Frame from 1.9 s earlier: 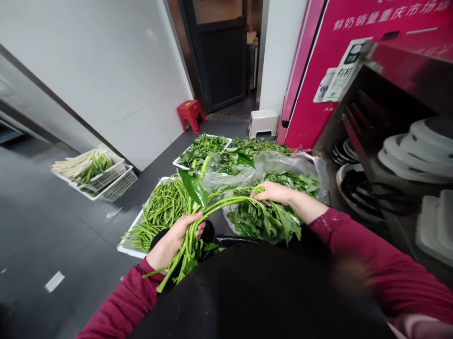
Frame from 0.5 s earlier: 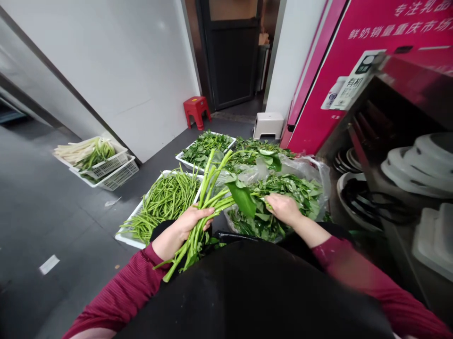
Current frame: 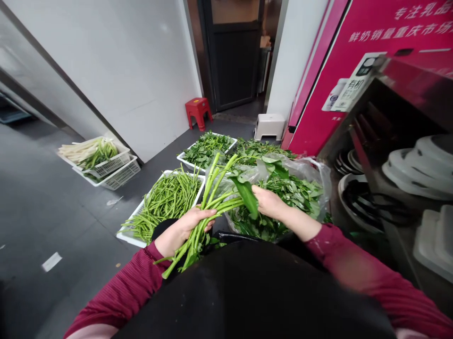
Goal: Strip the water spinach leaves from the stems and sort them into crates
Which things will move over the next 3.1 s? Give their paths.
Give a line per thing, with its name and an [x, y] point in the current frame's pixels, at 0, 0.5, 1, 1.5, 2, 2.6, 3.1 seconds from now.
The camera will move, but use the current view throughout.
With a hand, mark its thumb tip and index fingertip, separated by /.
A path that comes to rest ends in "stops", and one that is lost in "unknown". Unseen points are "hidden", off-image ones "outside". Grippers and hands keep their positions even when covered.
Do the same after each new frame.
bunch of mostly stripped water spinach stems: [202, 216] [196, 216] [194, 209] [193, 206] [192, 206] [196, 210] [197, 213]
left hand: [220, 212]/[214, 219] [212, 212]/[207, 218] [201, 208]/[195, 216] [201, 208]/[194, 218] [199, 208]/[192, 218] [204, 206]/[199, 217] [210, 207]/[204, 219]

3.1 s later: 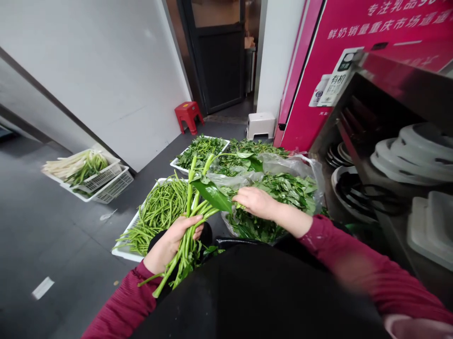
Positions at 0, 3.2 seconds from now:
bunch of mostly stripped water spinach stems: [191, 224] [179, 225]
left hand: [204, 216]/[198, 229] [188, 231]/[181, 241]
right hand: [242, 203]/[236, 201] [260, 189]/[258, 188]

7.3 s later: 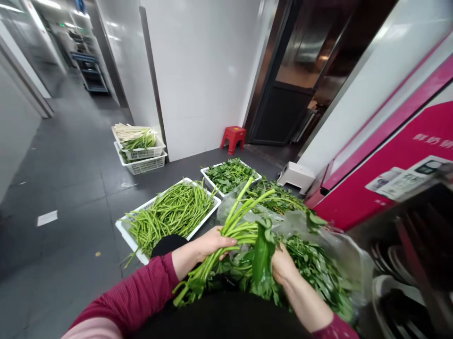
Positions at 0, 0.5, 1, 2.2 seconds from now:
bunch of mostly stripped water spinach stems: [226, 235] [190, 193] [195, 185] [219, 224]
handful of leafy water spinach tips: [268, 268] [265, 195] [238, 165] hidden
left hand: [241, 241]/[236, 244] [197, 189]/[194, 199] [201, 186]/[200, 194] [236, 223]/[233, 224]
right hand: [258, 238]/[254, 240] [274, 175]/[274, 176] [242, 151]/[249, 152] [255, 224]/[254, 222]

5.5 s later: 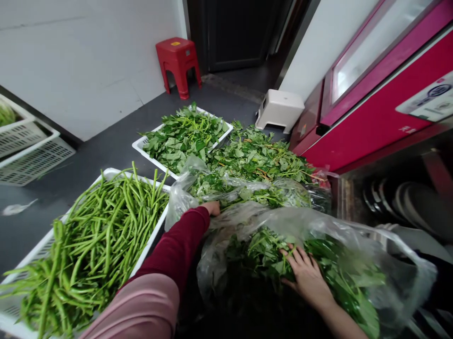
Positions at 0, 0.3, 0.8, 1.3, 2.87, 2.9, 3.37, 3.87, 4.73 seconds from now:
bunch of long leafy water spinach: [258, 196] [257, 190] [275, 167] [340, 169] hidden hidden outside outside outside
left hand: [224, 212]/[221, 211] [221, 197]/[222, 191] [234, 194]/[235, 187] [231, 219]/[231, 192] unknown
right hand: [285, 276]/[281, 250] [287, 279]/[280, 250] [257, 216]/[256, 208] [309, 169]/[314, 162] outside [438, 331]/[421, 335] outside unknown

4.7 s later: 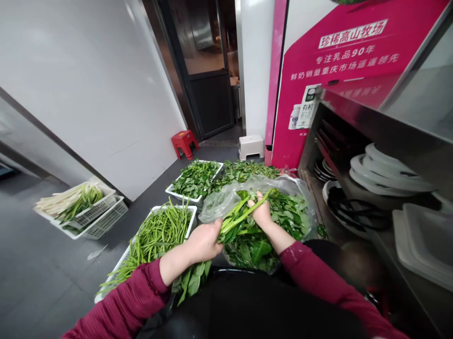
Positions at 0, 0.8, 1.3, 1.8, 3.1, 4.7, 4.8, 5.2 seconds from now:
bunch of long leafy water spinach: [228, 224] [205, 215] [225, 229] [210, 231] [187, 224] [176, 214] [176, 214] [190, 219]
left hand: [217, 242]/[221, 226] [196, 232]/[205, 216] [215, 248]/[220, 229] [196, 247]/[204, 231] [178, 240]/[185, 222] [167, 234]/[174, 220] [167, 234]/[176, 219] [183, 238]/[193, 220]

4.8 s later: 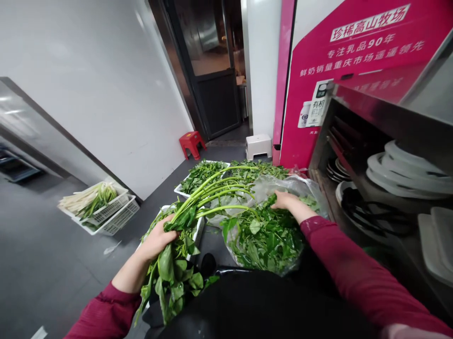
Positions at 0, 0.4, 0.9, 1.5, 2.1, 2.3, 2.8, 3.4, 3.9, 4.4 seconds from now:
bunch of long leafy water spinach: [185, 213] [199, 218] [201, 222] [203, 221] [198, 222] [186, 217] [200, 219] [197, 218] [209, 217] [201, 220]
left hand: [177, 232]/[185, 218] [192, 237]/[202, 220] [197, 239]/[207, 224] [196, 239]/[207, 224] [186, 236]/[195, 226] [180, 232]/[189, 219] [195, 233]/[202, 222] [191, 234]/[201, 220] [205, 234]/[210, 220] [194, 236]/[198, 227]
right hand: [271, 200]/[275, 196] [225, 208]/[226, 204] [224, 217]/[215, 214] [225, 220]/[209, 220] [255, 212]/[249, 211] [280, 207]/[274, 197] [214, 223]/[211, 216] [269, 184]/[272, 190] [219, 223]/[219, 222] [272, 199]/[270, 205]

